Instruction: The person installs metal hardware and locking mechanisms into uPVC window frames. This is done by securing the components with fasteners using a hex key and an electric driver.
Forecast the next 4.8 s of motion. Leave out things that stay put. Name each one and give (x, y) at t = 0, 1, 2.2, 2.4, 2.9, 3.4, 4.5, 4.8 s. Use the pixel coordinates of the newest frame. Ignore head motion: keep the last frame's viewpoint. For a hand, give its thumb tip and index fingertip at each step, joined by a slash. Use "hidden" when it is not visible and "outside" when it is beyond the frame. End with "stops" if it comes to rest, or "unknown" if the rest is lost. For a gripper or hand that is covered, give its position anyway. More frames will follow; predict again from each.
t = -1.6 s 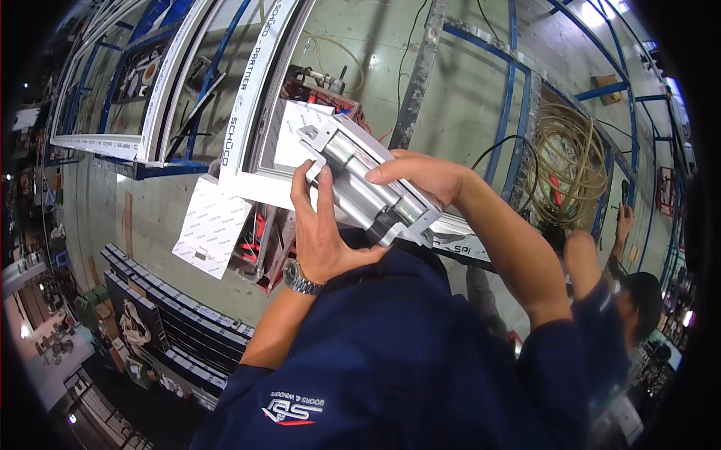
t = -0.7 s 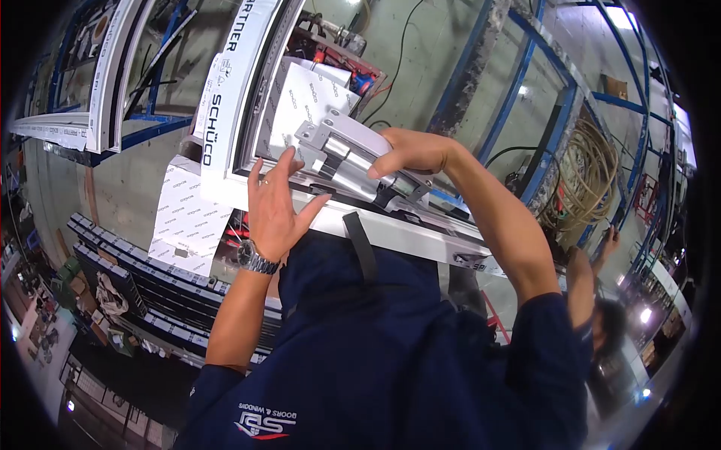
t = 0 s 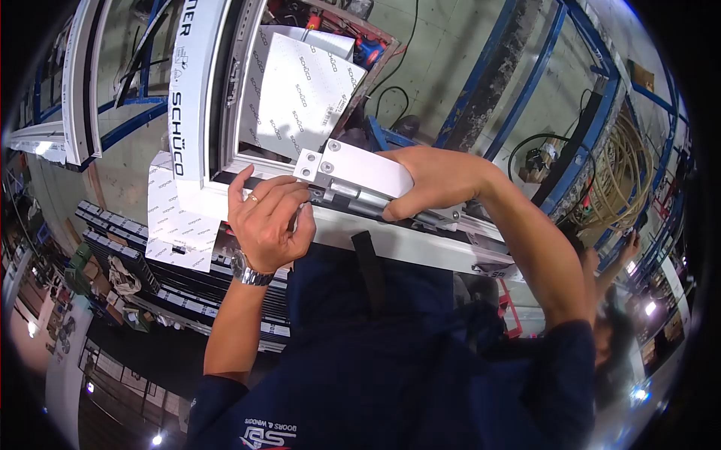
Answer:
silver metal hinge assembly: (366, 183) (378, 199) (366, 193) stops
left hand: (301, 201)/(305, 199) (303, 206)/(301, 196) (322, 215)/(324, 172) (319, 213)/(320, 174) (320, 218)/(323, 180) (320, 216)/(323, 164) (316, 195)/(322, 176) (312, 192)/(313, 171)
right hand: (389, 219)/(371, 182) (402, 224)/(374, 199) (362, 220)/(375, 185) (360, 212)/(380, 183) (354, 215)/(377, 189) (355, 197)/(372, 178) (378, 188)/(366, 166) (378, 188)/(366, 174)

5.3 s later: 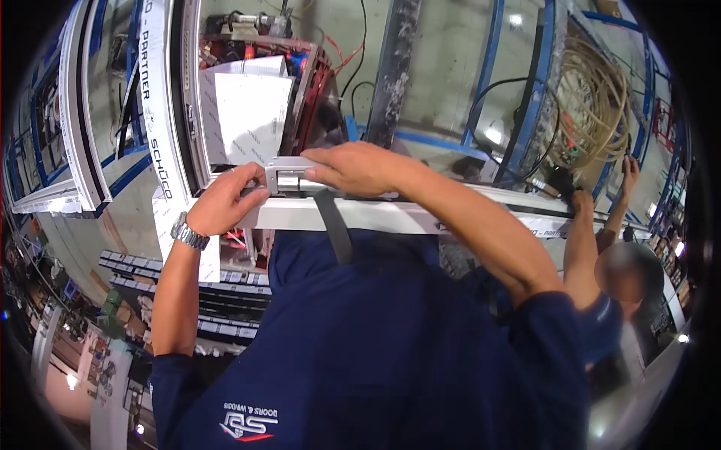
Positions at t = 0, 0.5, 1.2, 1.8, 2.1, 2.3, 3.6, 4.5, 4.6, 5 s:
silver metal hinge assembly: (306, 175) (304, 177) (303, 218) (323, 217) (320, 219) (324, 217) (322, 210) (325, 209) (323, 213) (331, 213)
left hand: (265, 193)/(260, 183) (267, 200)/(262, 180) (255, 253)/(267, 188) (258, 227)/(273, 187) (266, 222)/(274, 186) (271, 223)/(274, 185) (261, 196)/(265, 187) (263, 207)/(266, 182) (254, 214)/(264, 185) (269, 228)/(267, 200)
right hand: (306, 175)/(306, 163) (301, 183)/(313, 165) (306, 236)/(308, 221) (312, 261)/(301, 245) (342, 271)/(332, 252) (384, 253)/(392, 193) (390, 217)/(379, 190) (392, 210)/(376, 186) (397, 215)/(377, 185) (394, 240)/(380, 195)

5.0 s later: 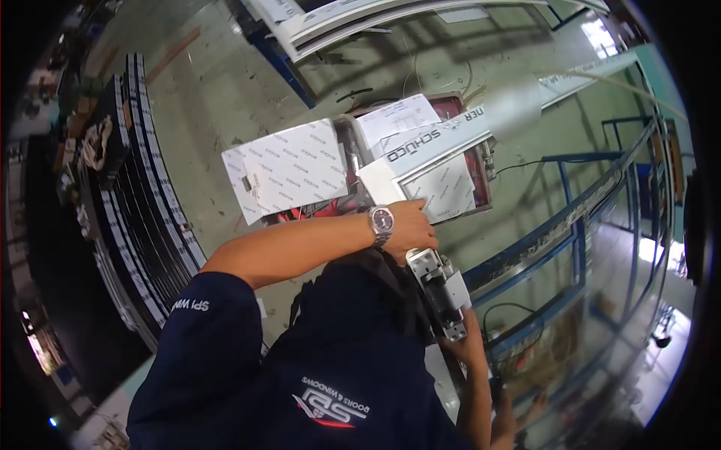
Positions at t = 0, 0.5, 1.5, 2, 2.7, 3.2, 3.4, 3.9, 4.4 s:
silver metal hinge assembly: (439, 292) (442, 284) (446, 290) (446, 289) (442, 292) (438, 287) (440, 287) (432, 280) (442, 288)
white Schüco cardboard box: (287, 169) (287, 169) (282, 169) (281, 176) (290, 232) (290, 187) (290, 163) stops
left hand: (400, 260)/(426, 248) (403, 254)/(418, 245) (401, 260)/(421, 244) (405, 256)/(425, 243) (402, 259)/(418, 244) (398, 258)/(412, 245) (409, 244)/(414, 240) (408, 243)/(413, 242) (402, 255)/(416, 245)
right hand: (440, 338)/(458, 307) (349, 302)/(335, 285) (318, 180)/(341, 170) (314, 186)/(335, 174) (347, 251)/(345, 243) (343, 196)/(344, 189) (338, 169)/(339, 166) (336, 195)/(356, 181) (327, 164)/(329, 167)

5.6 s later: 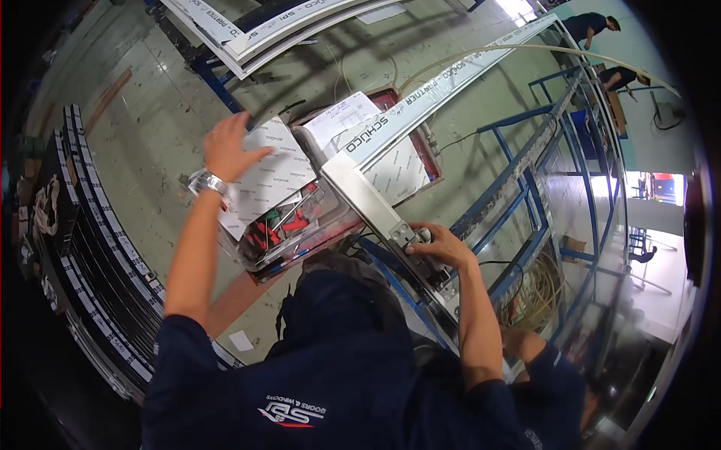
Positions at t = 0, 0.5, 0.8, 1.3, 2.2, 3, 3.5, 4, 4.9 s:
white Schüco cardboard box: (261, 177) (246, 193) (215, 227) (299, 215) (280, 218) (280, 218) (280, 218) (280, 218) (290, 206)
printed instruction leaflet: (271, 196) (271, 196) (271, 196) (271, 196) (276, 207) (257, 249) (253, 257) stops
left hand: (266, 147)/(245, 112) (236, 198)/(219, 178) (190, 235)/(190, 232) (289, 234)/(298, 240) (261, 240)/(259, 238) (232, 238)/(219, 223) (252, 213)/(252, 182) (248, 217)/(251, 208) (256, 192)/(269, 193)

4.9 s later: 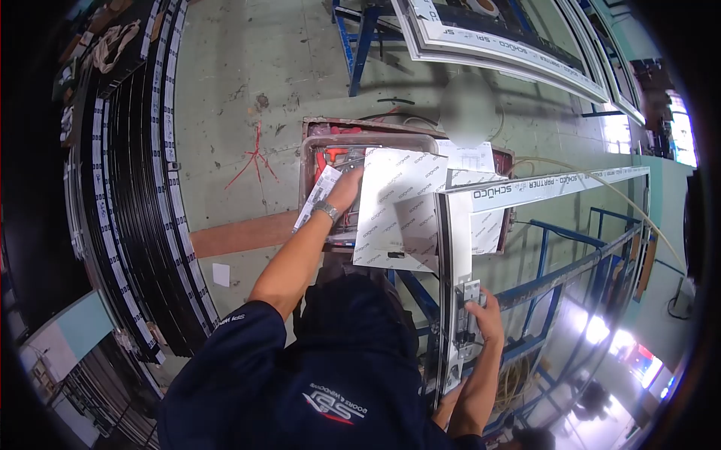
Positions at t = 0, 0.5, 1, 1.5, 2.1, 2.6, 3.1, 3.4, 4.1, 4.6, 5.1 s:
silver metal hinge assembly: (470, 313) (468, 313) (469, 313) (471, 311) (470, 310) (469, 308) (465, 307) (472, 307) (480, 302) stops
small metal screws: hidden hidden hidden hidden hidden (283, 201) (417, 245) (492, 270) (493, 255) (487, 258) (478, 268)
left hand: (361, 168)/(367, 175) (337, 177)/(334, 179) (342, 174)/(339, 178) (348, 175)/(345, 173) (327, 163)/(321, 166) (289, 204)/(278, 207) (493, 265)/(484, 267) (497, 271)/(489, 272) (495, 267)/(487, 269) (489, 267)/(483, 268) (478, 278)/(478, 274)

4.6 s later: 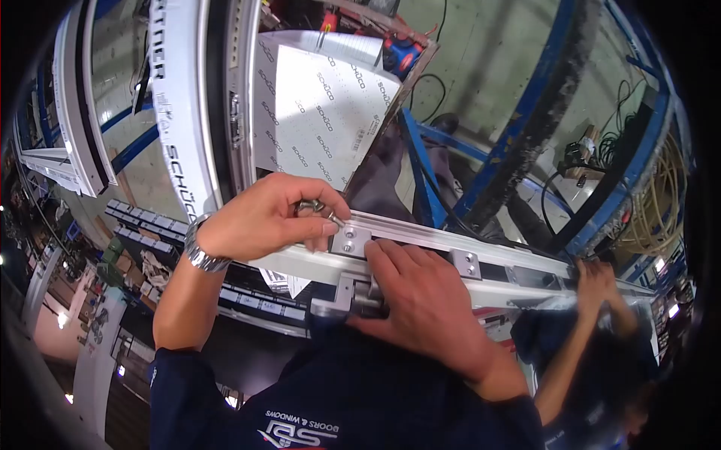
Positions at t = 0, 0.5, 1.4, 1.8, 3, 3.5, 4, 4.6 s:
silver metal hinge assembly: (389, 281) (389, 281) (397, 311) (388, 310) (380, 312) (381, 311) (392, 312) (409, 314)
small metal screws: (322, 211) (339, 228) (339, 237) (343, 235) hidden hidden (384, 243) (398, 255)
left hand: (336, 228)/(344, 219) (356, 243)/(356, 229) (360, 256)/(358, 248) (356, 258)/(363, 246) (363, 260)/(353, 236) (362, 236)/(376, 225) (392, 248)/(374, 258) (390, 277)/(375, 253)
right hand: (362, 316)/(376, 250) (364, 313)/(376, 246) (360, 336)/(384, 274) (360, 334)/(378, 268) (358, 333)/(380, 268) (353, 333)/(378, 263) (379, 278)/(398, 240) (416, 263)/(415, 246)

